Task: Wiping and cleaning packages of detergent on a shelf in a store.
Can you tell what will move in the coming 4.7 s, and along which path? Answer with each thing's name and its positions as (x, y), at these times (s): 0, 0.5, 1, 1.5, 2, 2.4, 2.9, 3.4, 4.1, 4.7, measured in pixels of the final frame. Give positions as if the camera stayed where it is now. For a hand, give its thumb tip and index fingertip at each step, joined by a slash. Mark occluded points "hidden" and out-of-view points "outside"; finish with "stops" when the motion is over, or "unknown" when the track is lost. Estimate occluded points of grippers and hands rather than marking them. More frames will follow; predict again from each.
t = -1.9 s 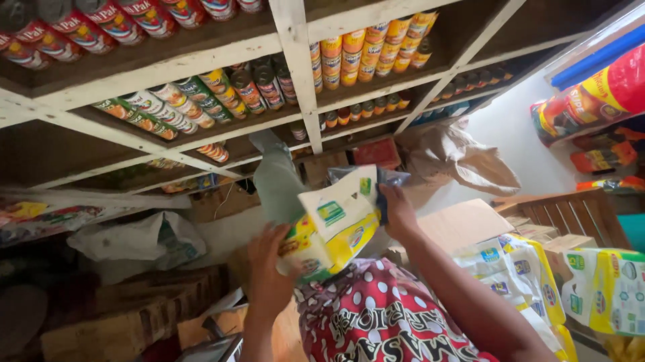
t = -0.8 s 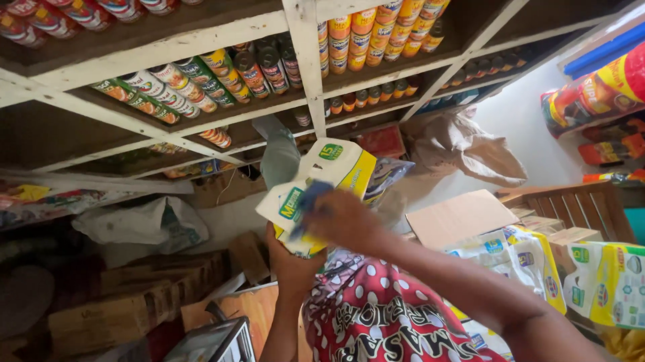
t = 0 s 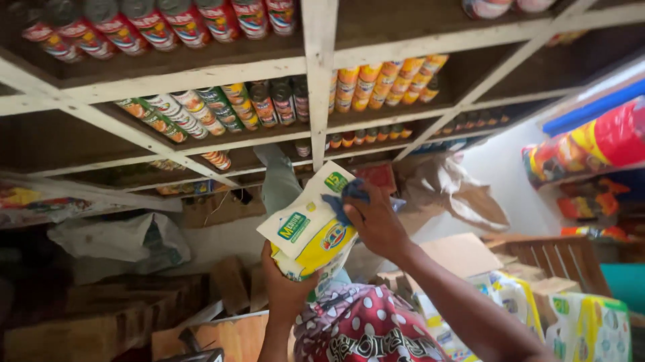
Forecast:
blue cleaning cloth: (348, 199) (350, 187) (347, 187) (319, 203) (315, 210) (279, 260) (283, 247) (291, 250) (333, 195) (342, 189)
left hand: (318, 275)/(274, 239) (320, 271)/(272, 240) (315, 264)/(266, 233) (286, 248)/(273, 242) (283, 246)/(280, 245) (278, 248)/(277, 247) (284, 245)/(280, 243) (281, 250)/(275, 238) (289, 243)/(275, 238) (291, 240)/(276, 233)
right hand: (348, 210)/(343, 203) (350, 195)/(350, 187) (349, 195)/(347, 187) (322, 227)/(316, 212) (315, 217)/(313, 217) (276, 280)/(294, 276) (279, 277)/(292, 268) (285, 280)/(282, 261) (331, 207)/(329, 187) (339, 197)/(338, 179)

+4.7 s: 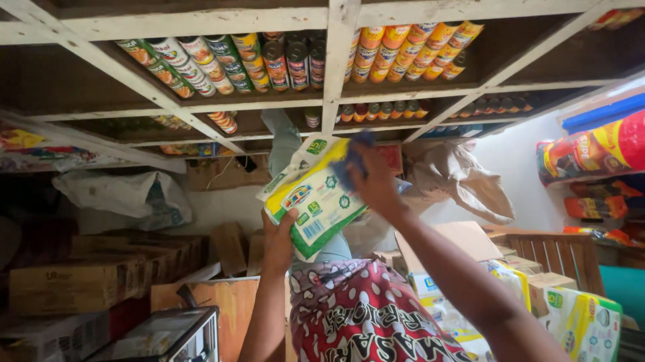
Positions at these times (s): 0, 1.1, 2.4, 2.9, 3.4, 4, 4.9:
yellow, white and green plastic package: (319, 196) (315, 197) (319, 192) (322, 186) (328, 188) (331, 190) (332, 193)
blue cleaning cloth: (354, 159) (346, 155) (315, 196) (305, 215) (307, 221) (330, 199) (303, 168)
left hand: (296, 206)/(281, 198) (297, 201)/(280, 197) (281, 200)/(284, 189) (279, 201)/(283, 192) (286, 196)/(293, 190) (287, 197)/(295, 190) (287, 204)/(291, 196)
right hand: (349, 167)/(351, 148) (346, 151)/(354, 151) (298, 217)/(297, 194) (298, 237)/(290, 217) (304, 258)/(300, 234) (331, 219)/(330, 205) (289, 198)/(296, 183)

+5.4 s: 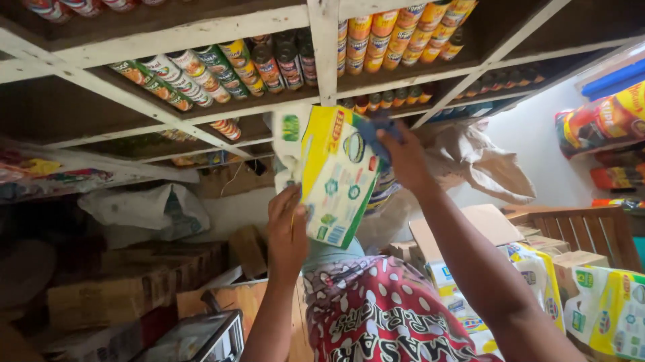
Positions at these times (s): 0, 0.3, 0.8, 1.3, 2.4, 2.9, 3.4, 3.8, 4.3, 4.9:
yellow, white and green plastic package: (329, 175) (324, 181) (347, 180) (353, 166) (335, 205) (332, 204) (326, 204) (340, 197) (340, 193) (326, 210)
blue cleaning cloth: (376, 133) (376, 150) (337, 167) (314, 204) (336, 159) (344, 154) (340, 155) (330, 179) (330, 171) (333, 168)
left hand: (301, 207)/(305, 193) (314, 236)/(238, 191) (343, 211)/(327, 213) (317, 212)/(315, 219) (325, 217)/(317, 239) (320, 222)/(311, 243) (308, 220)/(312, 225) (304, 228)/(312, 228) (311, 223)/(313, 228) (309, 214)/(300, 212)
right hand: (373, 132)/(382, 124) (371, 163)/(370, 144) (337, 201)/(317, 185) (318, 220)/(293, 181) (327, 188)/(321, 166) (342, 184)/(337, 160) (332, 180)/(337, 149) (314, 233)/(298, 193) (310, 227)/(296, 191) (327, 206)/(310, 175)

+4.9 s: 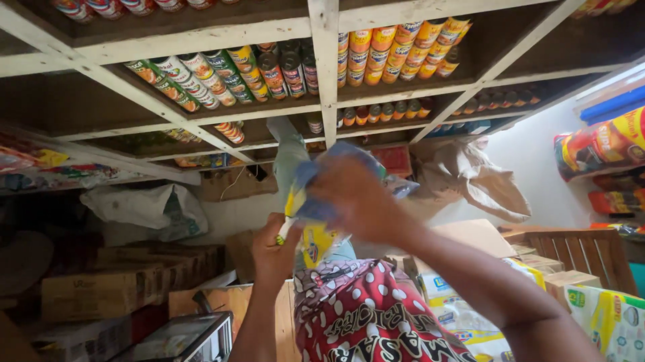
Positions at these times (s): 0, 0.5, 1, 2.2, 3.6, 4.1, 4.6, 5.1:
yellow, white and green plastic package: (321, 221) (318, 224) (319, 234) (315, 254) (329, 227) (321, 219) (316, 213) (303, 207)
blue cleaning cloth: (328, 181) (336, 178) (313, 148) (385, 276) (422, 216) (365, 221) (373, 203) (356, 192)
left hand: (304, 224)/(296, 222) (299, 230)/(305, 224) (287, 222)/(275, 231) (293, 309)/(296, 285) (324, 246)/(330, 227) (335, 215)/(340, 208) (320, 204)/(325, 206) (309, 199)/(304, 194)
right hand: (320, 216)/(305, 186) (305, 226)/(292, 202) (307, 148)/(309, 137) (380, 275)/(372, 254) (428, 224)/(425, 221) (353, 232)/(359, 204) (360, 227)/(363, 200) (343, 215)/(353, 183)

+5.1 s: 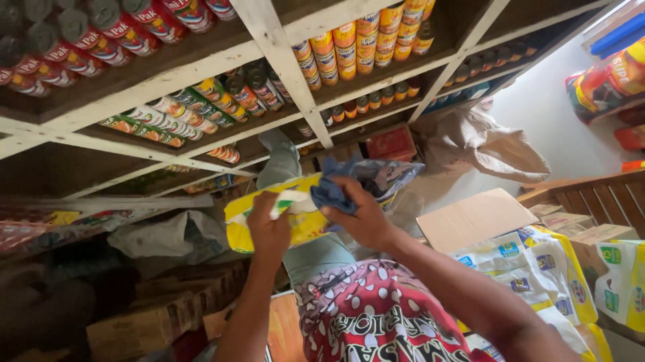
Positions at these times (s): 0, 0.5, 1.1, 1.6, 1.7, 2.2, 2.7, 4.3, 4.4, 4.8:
blue cleaning cloth: (334, 187) (338, 175) (337, 191) (335, 190) (334, 174) (334, 175) (322, 154) (345, 203) (345, 185) (316, 183)
left hand: (291, 203)/(284, 200) (275, 202)/(275, 209) (275, 209)/(270, 203) (287, 202)/(286, 206) (291, 202)/(288, 206) (291, 199)/(288, 205) (291, 196)/(291, 203) (284, 205)/(281, 210) (274, 205)/(274, 208) (279, 203)/(282, 213)
right hand: (325, 212)/(329, 178) (323, 208)/(325, 178) (340, 201)/(329, 182) (340, 195)/(331, 194) (322, 220)/(319, 200) (323, 208)/(322, 178) (326, 188)/(311, 168) (340, 192)/(330, 197) (346, 205)/(335, 185) (310, 205)/(309, 176)

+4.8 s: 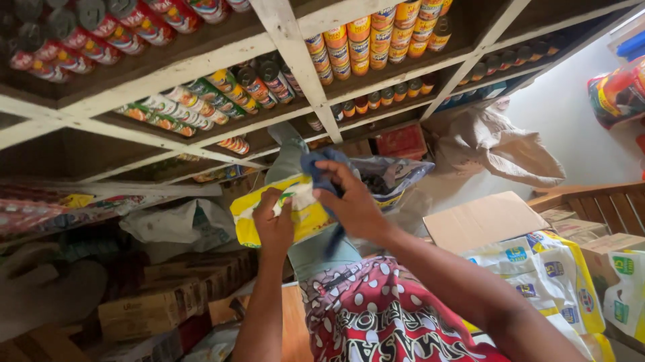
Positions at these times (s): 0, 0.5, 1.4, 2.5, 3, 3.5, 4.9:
blue cleaning cloth: (326, 176) (331, 179) (351, 209) (333, 179) (333, 167) (348, 182) (362, 169)
left hand: (289, 194)/(291, 203) (288, 194)/(289, 203) (273, 197)/(277, 204) (297, 191)/(295, 200) (285, 191)/(286, 200) (284, 189)/(286, 199) (318, 184)/(314, 194)
right hand: (319, 197)/(319, 168) (342, 187)/(328, 177) (347, 190)/(344, 195) (333, 195)/(328, 184) (327, 184)/(331, 157) (346, 199)/(344, 179) (336, 190)/(344, 170)

